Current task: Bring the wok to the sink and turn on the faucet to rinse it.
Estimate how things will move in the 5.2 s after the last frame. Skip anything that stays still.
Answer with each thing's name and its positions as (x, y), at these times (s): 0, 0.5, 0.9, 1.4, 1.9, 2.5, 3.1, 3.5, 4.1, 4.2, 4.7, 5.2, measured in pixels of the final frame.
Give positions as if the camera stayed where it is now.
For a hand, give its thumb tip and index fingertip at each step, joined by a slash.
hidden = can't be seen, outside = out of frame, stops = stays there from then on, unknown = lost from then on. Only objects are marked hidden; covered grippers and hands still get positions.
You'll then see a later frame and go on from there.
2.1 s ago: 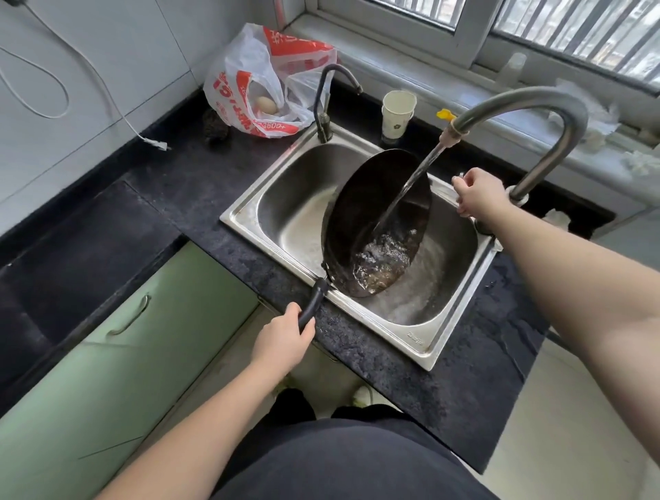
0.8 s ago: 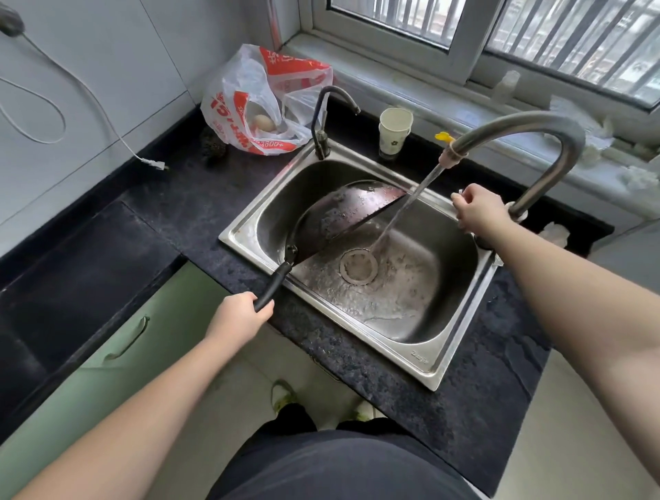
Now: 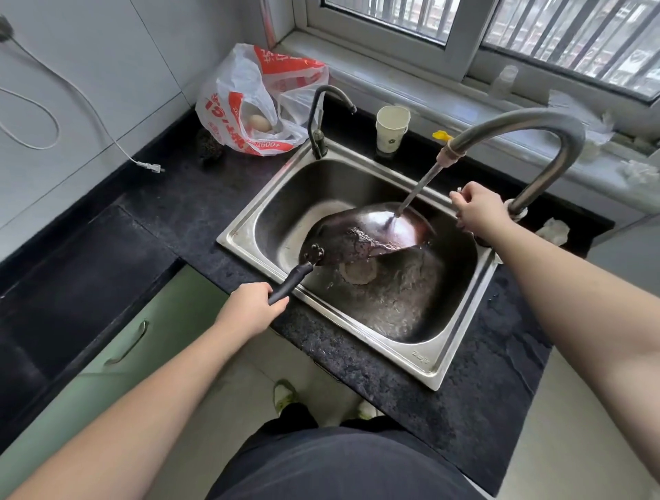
black wok with handle: (368, 234) (372, 232) (377, 238) (394, 251) (387, 242) (379, 222) (388, 234) (402, 246) (383, 250) (380, 253) (375, 268) (376, 268)
left hand: (284, 297)/(270, 307) (286, 302)/(279, 300) (297, 281)/(294, 271) (315, 259)/(314, 244) (307, 252)/(297, 234) (286, 248)/(274, 244) (313, 248)/(301, 234) (339, 261)/(329, 244) (301, 278)/(296, 265) (297, 288)/(292, 275) (289, 321)/(285, 305) (311, 314)/(288, 312)

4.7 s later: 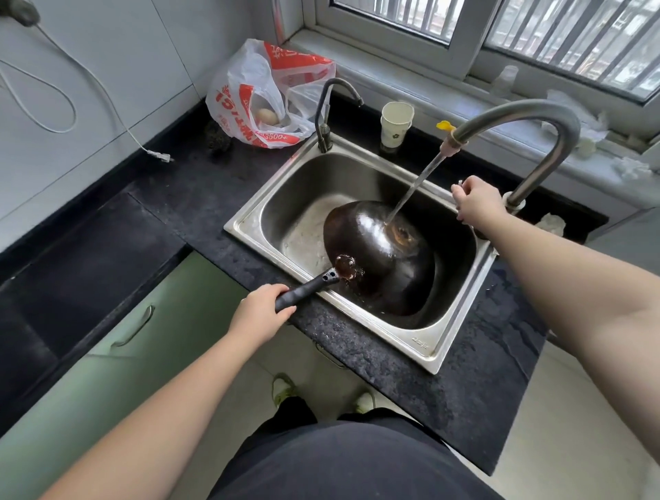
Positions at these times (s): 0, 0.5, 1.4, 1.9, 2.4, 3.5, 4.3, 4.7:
black wok with handle: (378, 256) (379, 256) (374, 252) (367, 228) (374, 227) (376, 225) (358, 230) (341, 223)
left hand: (294, 305)/(290, 290) (316, 298)/(293, 297) (304, 311)/(295, 311) (289, 303)/(283, 304) (298, 312)/(290, 319) (296, 314)/(288, 322) (290, 303)/(276, 297) (271, 292)/(259, 297)

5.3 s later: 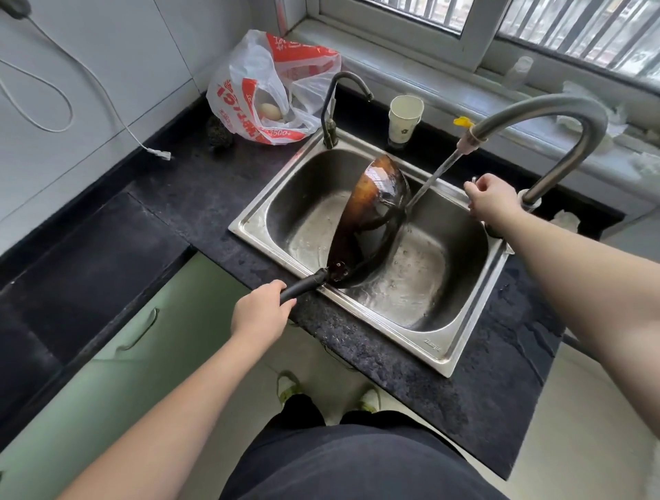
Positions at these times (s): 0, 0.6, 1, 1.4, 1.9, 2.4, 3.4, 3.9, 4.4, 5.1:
black wok with handle: (368, 222) (372, 224) (372, 228) (367, 242) (377, 247) (376, 247) (391, 250) (378, 238) stops
left hand: (293, 293)/(285, 288) (297, 307)/(290, 315) (301, 304)/(291, 313) (290, 291)/(281, 292) (304, 291)/(296, 288) (304, 287)/(296, 288) (301, 299)/(291, 300) (300, 311)/(288, 316) (302, 313)/(290, 317) (301, 315)/(288, 321)

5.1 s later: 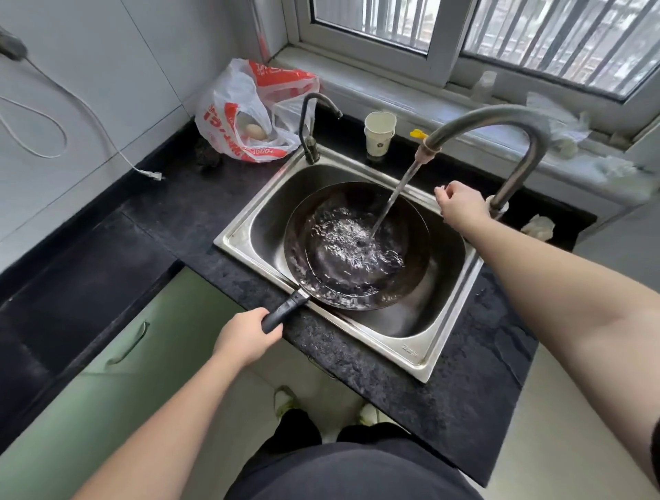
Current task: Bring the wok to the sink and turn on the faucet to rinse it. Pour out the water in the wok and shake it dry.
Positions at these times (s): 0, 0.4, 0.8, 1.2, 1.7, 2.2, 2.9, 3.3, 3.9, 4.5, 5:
black wok with handle: (357, 245) (357, 246) (359, 248) (358, 247) (354, 248) (343, 245) (333, 242) (329, 240) (328, 242) (327, 241) (331, 227)
left hand: (279, 324)/(266, 330) (281, 319)/(265, 330) (281, 318)/(266, 329) (281, 319)/(265, 330) (282, 318)/(265, 330) (279, 330)/(273, 329) (274, 342)/(271, 342) (272, 342)/(272, 340) (271, 336)/(265, 333) (263, 336)/(256, 335) (260, 339)/(257, 337)
right hand: (439, 187)/(444, 200) (441, 188)/(445, 199) (455, 185)/(455, 200) (461, 182)/(457, 209) (396, 251)/(396, 275) (288, 305)/(295, 321) (277, 301)/(287, 321) (277, 294)/(282, 324) (277, 295)/(281, 305) (274, 294)/(279, 299) (271, 294)/(276, 297)

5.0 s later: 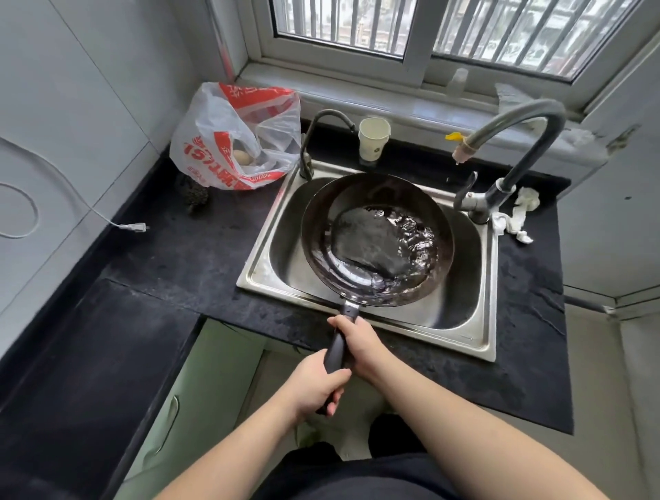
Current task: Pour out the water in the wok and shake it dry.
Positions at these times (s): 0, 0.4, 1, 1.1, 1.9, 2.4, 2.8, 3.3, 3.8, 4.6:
black wok with handle: (377, 240) (393, 245) (379, 232) (379, 235) (379, 242) (380, 243) (384, 242) (371, 239) (367, 232) (362, 239)
left hand: (346, 373)/(342, 372) (349, 367)/(344, 365) (343, 365)/(337, 363) (343, 359)/(334, 358) (336, 367)/(330, 364) (340, 371)/(334, 370) (341, 361)/(334, 359) (332, 363)/(327, 360) (326, 362)/(319, 363) (321, 366)/(312, 365)
right hand: (328, 322)/(336, 324) (337, 316)/(348, 323) (325, 310)/(337, 316) (325, 308)/(337, 314) (320, 313)/(329, 318) (327, 316)/(339, 324) (325, 310)/(336, 317) (322, 311)/(335, 317) (317, 314)/(323, 319) (310, 321)/(319, 324)

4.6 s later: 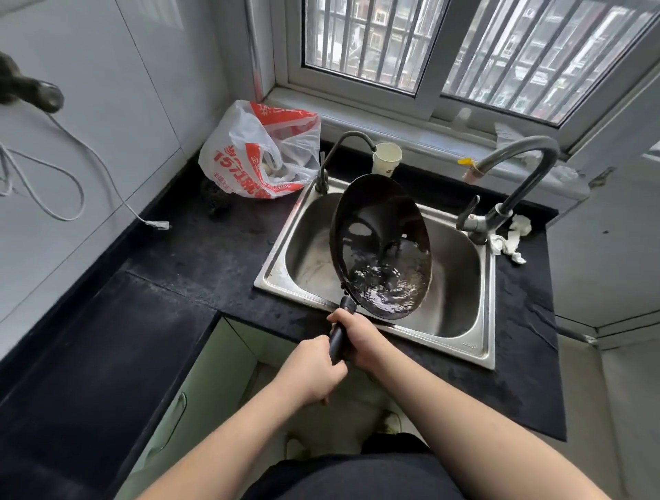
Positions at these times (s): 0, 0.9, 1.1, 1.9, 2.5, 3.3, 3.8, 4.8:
black wok with handle: (381, 245) (393, 234) (390, 233) (395, 192) (464, 107) outside outside outside
left hand: (340, 359)/(331, 359) (347, 344)/(340, 346) (340, 352)/(335, 352) (326, 335)/(319, 328) (314, 256)/(303, 265) (283, 165)/(285, 167) (286, 102)/(287, 91) (374, 198)/(366, 200)
right hand: (327, 320)/(335, 323) (331, 306)/(336, 313) (327, 309)/(333, 315) (311, 281)/(321, 282) (312, 204)/(313, 205) (290, 93)/(301, 112) (292, 9)/(301, 38) (356, 137)/(363, 148)

